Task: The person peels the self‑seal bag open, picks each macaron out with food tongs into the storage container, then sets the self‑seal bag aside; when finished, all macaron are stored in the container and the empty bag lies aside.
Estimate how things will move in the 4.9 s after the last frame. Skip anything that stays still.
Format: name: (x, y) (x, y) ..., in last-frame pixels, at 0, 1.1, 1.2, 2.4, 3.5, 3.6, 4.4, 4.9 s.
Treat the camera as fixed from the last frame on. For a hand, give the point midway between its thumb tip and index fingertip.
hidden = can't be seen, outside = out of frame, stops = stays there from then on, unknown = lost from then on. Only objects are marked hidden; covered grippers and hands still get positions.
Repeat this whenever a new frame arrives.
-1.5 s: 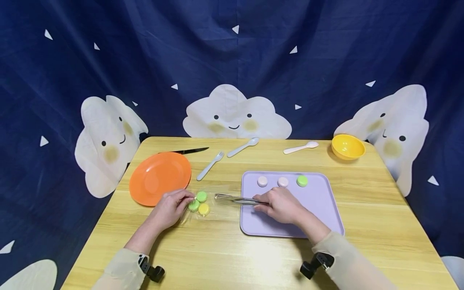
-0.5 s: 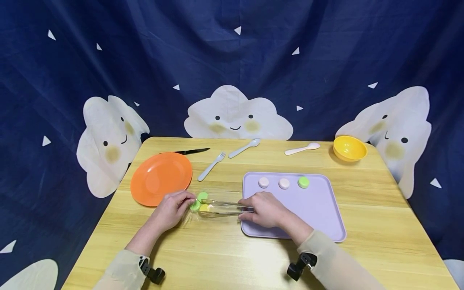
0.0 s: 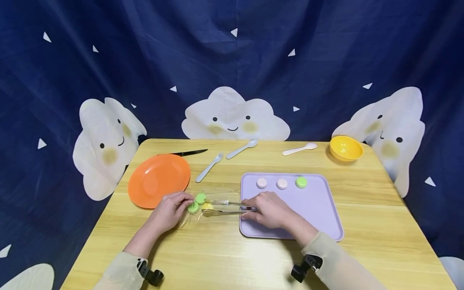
metal food tongs: (231, 208) (283, 203) (286, 204) (253, 207) (228, 202) (228, 202) (224, 202) (239, 201)
yellow macaron: (207, 208) (257, 197) (261, 199) stops
green macaron: (200, 198) (200, 198) (200, 198) (200, 198) (200, 198) (200, 198) (201, 196) (214, 197)
right hand: (242, 215) (292, 209) (294, 211) (264, 213) (237, 211) (236, 211) (236, 211) (248, 209)

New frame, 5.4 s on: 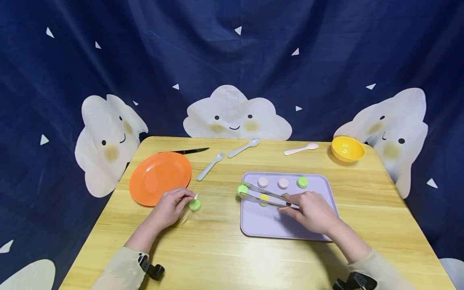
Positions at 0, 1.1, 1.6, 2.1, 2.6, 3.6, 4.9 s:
metal food tongs: (270, 198) (316, 211) (289, 205) (250, 204) (231, 204) (218, 205) (276, 205)
green macaron: (243, 190) (287, 201) stops
green macaron: (195, 205) (195, 205) (195, 205) (195, 205) (195, 205) (194, 203) (247, 199)
right hand: (281, 209) (327, 220) (299, 214) (261, 211) (241, 211) (229, 214) (286, 212)

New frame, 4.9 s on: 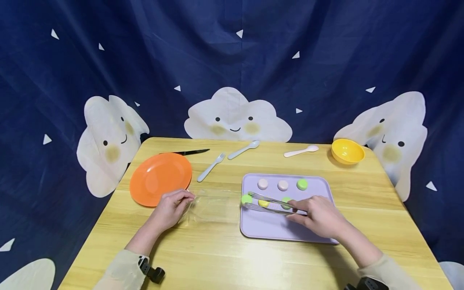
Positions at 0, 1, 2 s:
metal food tongs: (276, 206) (338, 213) (357, 201)
green macaron: (246, 200) (305, 200) (306, 203)
right hand: (286, 213) (351, 223) (367, 213)

